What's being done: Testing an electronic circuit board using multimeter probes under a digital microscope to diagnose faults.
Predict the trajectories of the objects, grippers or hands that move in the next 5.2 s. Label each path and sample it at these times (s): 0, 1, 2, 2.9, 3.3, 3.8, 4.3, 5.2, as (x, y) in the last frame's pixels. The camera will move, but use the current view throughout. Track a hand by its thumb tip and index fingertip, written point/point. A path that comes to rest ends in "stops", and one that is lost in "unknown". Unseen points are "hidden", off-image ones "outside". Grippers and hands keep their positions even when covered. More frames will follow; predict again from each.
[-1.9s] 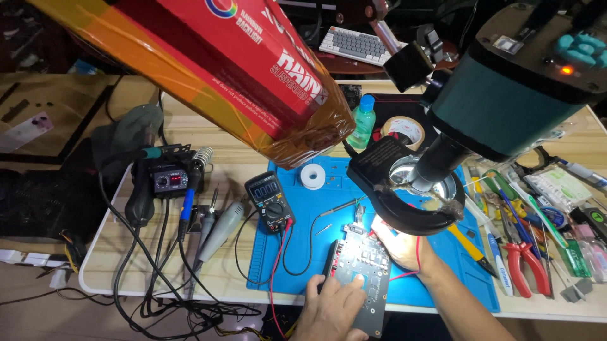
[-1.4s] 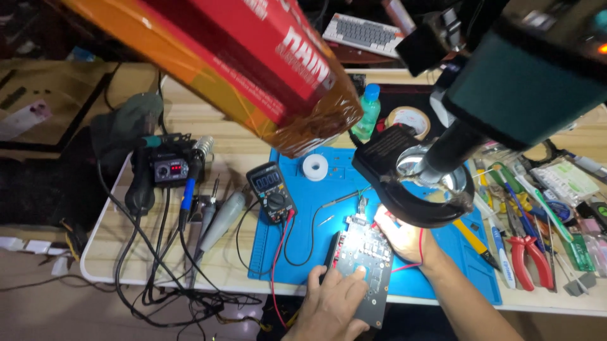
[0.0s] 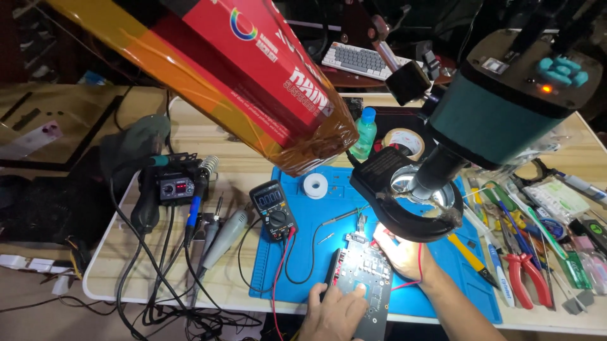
left hand: (378, 334)/(364, 314) (374, 331)/(364, 312) outside/(361, 312) outside/(362, 311) (361, 338)/(361, 314) outside/(362, 311) outside/(361, 313) outside/(361, 315)

